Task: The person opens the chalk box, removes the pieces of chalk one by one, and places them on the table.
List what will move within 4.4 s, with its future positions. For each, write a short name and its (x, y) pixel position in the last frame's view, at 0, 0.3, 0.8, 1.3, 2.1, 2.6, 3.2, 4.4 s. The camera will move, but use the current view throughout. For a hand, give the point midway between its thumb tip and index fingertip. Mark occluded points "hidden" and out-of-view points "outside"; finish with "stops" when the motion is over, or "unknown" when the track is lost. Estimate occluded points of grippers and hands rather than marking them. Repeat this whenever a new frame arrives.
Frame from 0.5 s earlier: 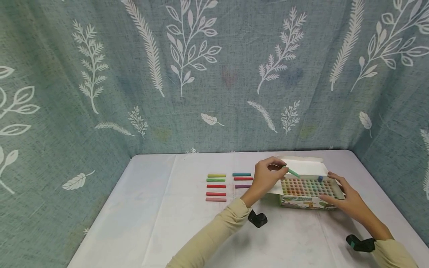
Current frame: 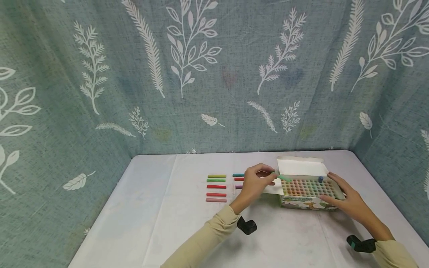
light green chalk stick: (284, 178) (274, 179) (269, 181) (261, 183) (250, 186) (247, 189) (249, 193) (250, 194)
left hand: (268, 173) (260, 175) (254, 179) (245, 180) (233, 183) (232, 187) (235, 192) (257, 177)

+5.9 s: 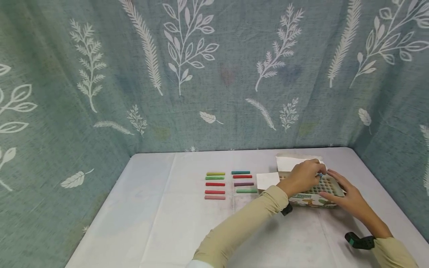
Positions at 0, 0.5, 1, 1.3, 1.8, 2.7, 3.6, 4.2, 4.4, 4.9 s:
dark blue chalk stick: (320, 176) hidden hidden hidden hidden (321, 173) (305, 166) (284, 173) (277, 177) (261, 182)
left hand: (314, 175) (317, 179) (317, 179) (317, 176) (316, 175) (316, 166) (291, 162) (268, 170) (262, 174) (245, 181)

